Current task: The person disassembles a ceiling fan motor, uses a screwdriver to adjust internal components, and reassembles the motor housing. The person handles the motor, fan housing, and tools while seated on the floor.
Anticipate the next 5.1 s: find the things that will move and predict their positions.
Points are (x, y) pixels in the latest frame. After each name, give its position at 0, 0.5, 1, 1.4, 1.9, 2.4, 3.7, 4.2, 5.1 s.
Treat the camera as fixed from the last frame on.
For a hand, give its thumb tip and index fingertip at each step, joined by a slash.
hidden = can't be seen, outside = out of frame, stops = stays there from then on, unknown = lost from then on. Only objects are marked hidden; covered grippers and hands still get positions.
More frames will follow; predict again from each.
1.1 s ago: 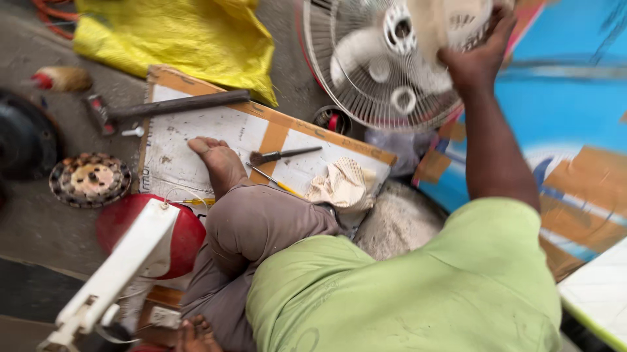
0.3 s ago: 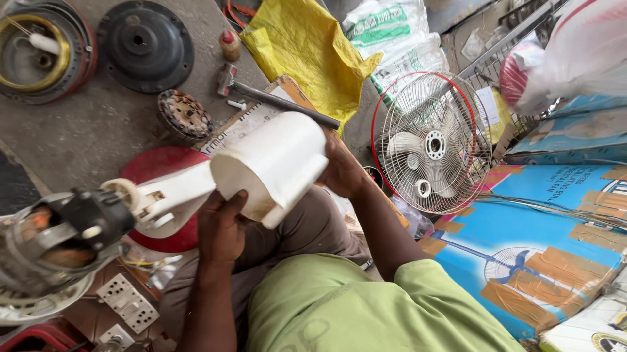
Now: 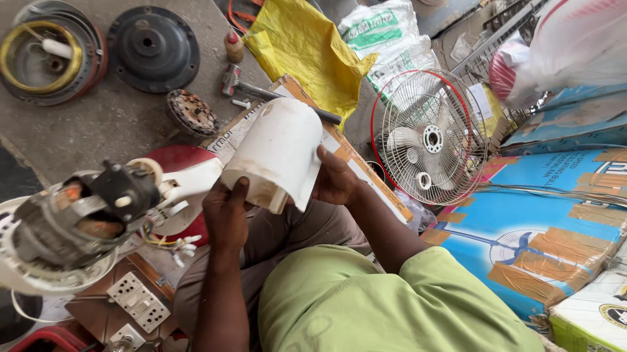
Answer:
white plastic motor cover: (274, 154) (331, 69) (295, 78) (303, 80) (252, 135) (198, 163) (160, 140) (145, 146) (225, 273)
table fan body with motor and red base: (118, 210) (118, 210) (118, 210) (118, 210) (135, 178) (100, 213) (125, 226) (119, 225) (142, 253)
left hand: (243, 180)/(245, 171) (229, 242)/(222, 230) (149, 292)/(135, 284) (185, 216)/(181, 203) (198, 183)/(201, 177) (130, 262)/(141, 228) (70, 208)/(67, 165) (52, 213)/(61, 168) (139, 338)/(131, 242)
right hand: (321, 143)/(286, 148) (325, 77)/(353, 49) (291, 94)/(312, 51) (307, 114)/(301, 95) (252, 186)/(244, 157) (219, 187)/(208, 161) (211, 135)/(190, 93) (199, 161)/(162, 89) (309, 289)/(203, 225)

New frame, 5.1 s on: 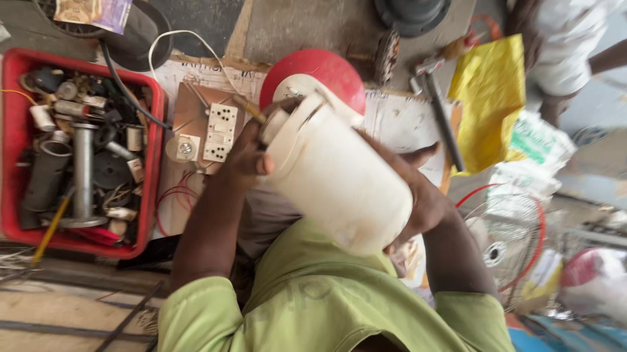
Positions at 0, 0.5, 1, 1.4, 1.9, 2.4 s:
white plastic motor cover: (343, 184) (303, 230) (318, 229) (320, 234) (327, 234) (332, 235)
table fan body with motor and red base: (309, 112) (308, 150) (311, 147) (313, 152) stops
left hand: (266, 161)/(301, 99) (227, 227)/(275, 146) (240, 229)/(283, 145) (238, 241)/(281, 152) (256, 243)/(291, 157) (245, 242)/(284, 162)
right hand: (388, 256)/(365, 140) (369, 293)/(326, 196) (383, 291)/(330, 186) (357, 301)/(328, 197) (349, 298)/(331, 180) (355, 302)/(338, 191)

